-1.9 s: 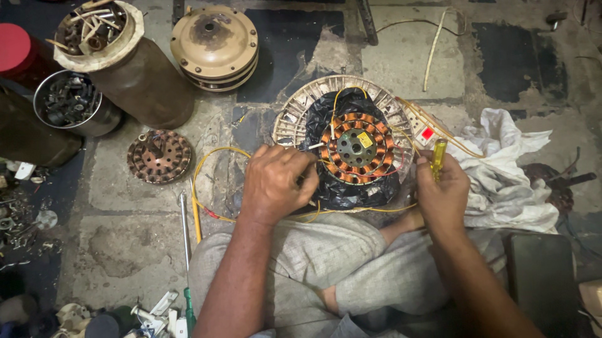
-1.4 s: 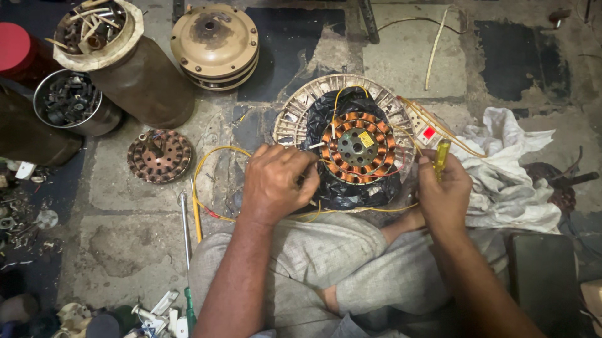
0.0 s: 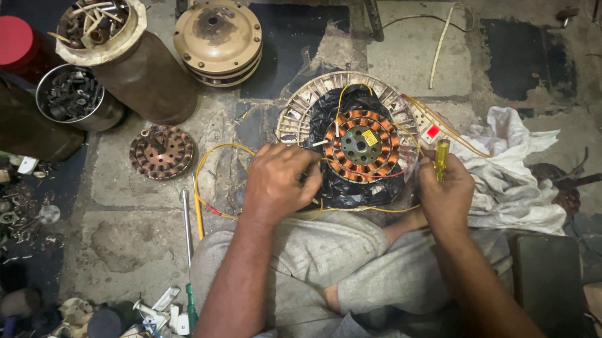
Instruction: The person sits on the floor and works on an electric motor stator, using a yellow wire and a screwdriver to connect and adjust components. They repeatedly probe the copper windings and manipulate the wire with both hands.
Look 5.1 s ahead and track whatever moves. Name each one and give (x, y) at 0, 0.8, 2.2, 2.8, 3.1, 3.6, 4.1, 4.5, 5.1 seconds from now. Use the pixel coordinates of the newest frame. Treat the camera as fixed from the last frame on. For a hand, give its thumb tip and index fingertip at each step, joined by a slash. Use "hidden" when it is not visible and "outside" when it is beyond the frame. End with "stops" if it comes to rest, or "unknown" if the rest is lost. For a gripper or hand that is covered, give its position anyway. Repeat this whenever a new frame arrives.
yellow-handled tester screwdriver: (440, 159) (441, 158) (437, 158) (446, 161) (442, 159) (474, 155) (316, 197) (322, 160) (311, 131)
yellow test wire: (237, 146) (201, 160) (204, 156) (263, 152) (265, 153) (246, 156) (246, 162) (242, 156) (250, 157)
left hand: (316, 165)/(315, 158) (264, 127)/(258, 122) (256, 109)/(252, 104) (227, 100)/(223, 94) (229, 98)/(225, 93) (135, 123)/(131, 125) (272, 193)/(278, 185) (218, 165)/(218, 162) (214, 157)/(204, 151)
right hand: (426, 161)/(425, 155) (425, 162)/(425, 155) (422, 161)/(421, 152) (429, 161)/(429, 155) (426, 161)/(426, 155) (450, 158)/(446, 164) (300, 204)/(310, 207) (318, 169)/(316, 149) (321, 142)/(323, 131)

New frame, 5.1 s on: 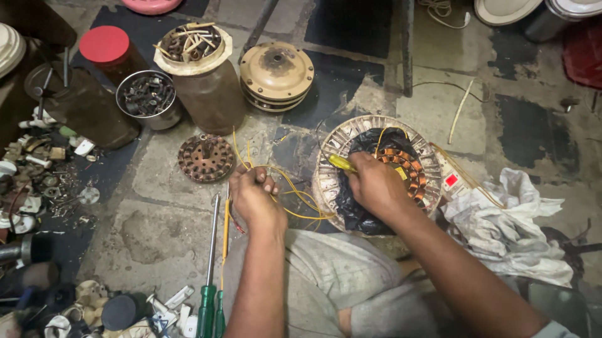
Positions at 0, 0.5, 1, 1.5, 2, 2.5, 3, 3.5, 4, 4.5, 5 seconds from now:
yellow-handled tester screwdriver: (342, 164) (430, 158) (376, 240) (446, 249) (448, 250) (437, 236) (467, 228) (465, 228) (460, 229) (459, 228) (412, 244)
left hand: (253, 173)/(245, 166) (259, 171)/(254, 169) (318, 214)/(316, 208) (321, 186)/(317, 179) (317, 204)/(314, 201) (399, 225)/(396, 221) (345, 177)/(345, 174) (351, 176)/(355, 169) (356, 178)/(363, 173) (339, 182)/(346, 170) (382, 246)/(384, 243)
right hand: (350, 175)/(353, 166) (405, 159)/(412, 148) (362, 238)/(362, 232) (426, 250)/(422, 246) (428, 250)/(423, 255) (417, 236)/(411, 238) (447, 228)/(440, 230) (443, 228)/(437, 232) (439, 229)/(435, 234) (438, 229)/(433, 232) (391, 252)/(386, 252)

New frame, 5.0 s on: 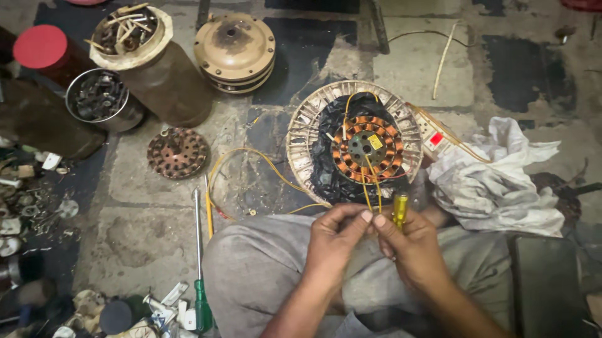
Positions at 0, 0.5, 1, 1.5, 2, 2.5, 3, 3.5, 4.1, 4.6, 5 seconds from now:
yellow-handled tester screwdriver: (400, 210) (464, 173) (460, 168) (457, 165) (453, 165) (449, 164) (451, 164) (447, 164) (447, 163) (446, 163) (469, 177)
yellow test wire: (267, 161) (253, 147) stops
left hand: (368, 216)/(370, 213) (290, 152)/(286, 150) (303, 155)/(297, 155) (301, 161)/(296, 161) (301, 160)/(295, 161) (302, 159)/(295, 160) (301, 159)/(295, 160) (302, 159)/(295, 160) (302, 160)/(295, 160) (300, 159)/(293, 159) (282, 161)/(286, 167)
right hand: (379, 221)/(375, 221) (443, 169)/(441, 170) (439, 167)/(439, 167) (435, 165)/(436, 165) (433, 164)/(433, 164) (430, 163)/(431, 164) (431, 164)/(432, 165) (430, 163)/(429, 165) (429, 162)/(428, 165) (428, 162)/(427, 164) (438, 177)/(440, 180)

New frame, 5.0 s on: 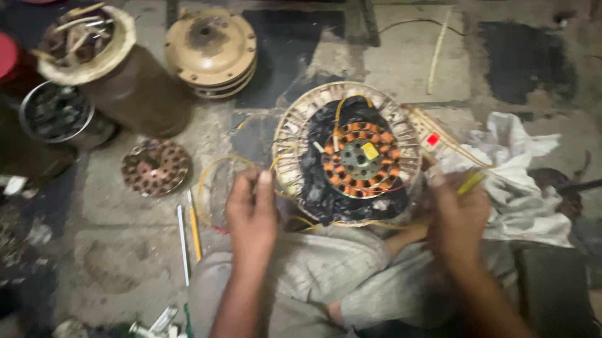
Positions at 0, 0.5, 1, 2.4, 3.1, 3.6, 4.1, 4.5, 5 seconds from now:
yellow-handled tester screwdriver: (470, 182) (384, 229) (449, 165) (428, 163) (431, 166) (433, 167) (352, 242) (382, 239) (470, 179)
yellow test wire: (241, 160) (263, 169) (256, 159) (242, 155) (243, 157) (245, 159) (262, 164) (261, 170) (239, 162)
left hand: (270, 174)/(275, 179) (288, 200)/(288, 198) (241, 182)/(245, 180) (253, 169)/(251, 167) (254, 169)/(254, 168) (257, 169)/(255, 166) (316, 206)/(313, 206) (314, 195)/(312, 191) (286, 170)/(282, 166)
right hand: (437, 183)/(440, 185) (356, 222)/(362, 212) (413, 156)/(415, 151) (392, 148)/(398, 150) (394, 150)/(400, 151) (398, 151)/(403, 153) (325, 218)/(327, 207) (360, 213)/(357, 208) (443, 172)/(440, 164)

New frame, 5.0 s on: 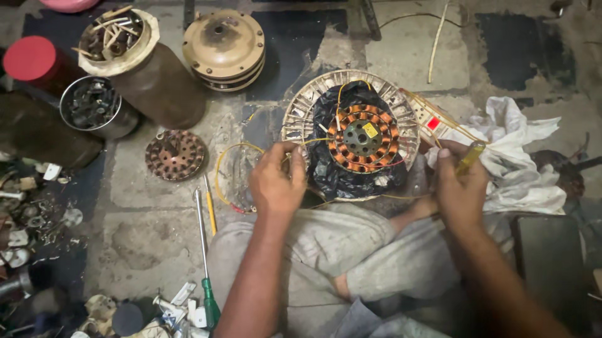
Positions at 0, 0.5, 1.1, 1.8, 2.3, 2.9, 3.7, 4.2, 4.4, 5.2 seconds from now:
yellow-handled tester screwdriver: (469, 158) (451, 140) (443, 133) (444, 134) (444, 136) (442, 138) (442, 137) (474, 149) (473, 170) (398, 220)
yellow test wire: (252, 146) (253, 145) (253, 145) (252, 144) (252, 144) (254, 145) (256, 146) (252, 146) (248, 146) (270, 184)
left hand: (296, 152)/(292, 148) (298, 148)/(294, 147) (298, 148)/(293, 148) (299, 148)/(295, 149) (298, 149)/(295, 150) (306, 154)/(302, 152) (314, 163)/(310, 161) (298, 153)/(295, 150) (283, 155)/(279, 151) (356, 209)/(361, 203)
right hand: (443, 152)/(441, 146) (428, 136)/(427, 132) (425, 134)/(422, 133) (426, 137)/(424, 136) (426, 138)/(424, 136) (425, 141)/(424, 139) (427, 141)/(424, 139) (443, 148)/(442, 145) (443, 164)/(443, 159) (377, 221)/(375, 212)

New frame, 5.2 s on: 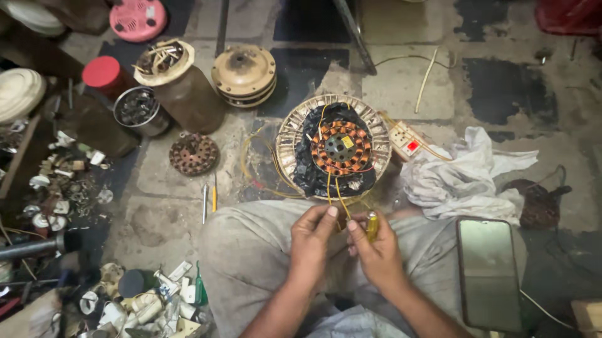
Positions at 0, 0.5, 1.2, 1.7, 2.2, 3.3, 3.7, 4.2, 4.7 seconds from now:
yellow-handled tester screwdriver: (372, 226) (409, 198) (419, 188) (418, 188) (418, 189) (417, 193) (412, 192) (408, 198) (402, 196)
yellow test wire: (263, 183) (269, 150) (267, 143) stops
left hand: (333, 211)/(339, 208) (306, 190)/(309, 183) (292, 161)/(291, 158) (299, 158)/(297, 152) (306, 167)/(310, 152) (312, 167)/(310, 158) (312, 169)/(311, 159) (313, 167)/(311, 158) (313, 164)/(309, 156)
right hand: (352, 225)/(352, 218) (388, 193)/(389, 189) (400, 183)/(399, 182) (399, 183)/(396, 182) (399, 183)/(397, 183) (399, 186)/(397, 185) (395, 185)/(395, 185) (391, 189)/(392, 187) (391, 193)/(394, 186)

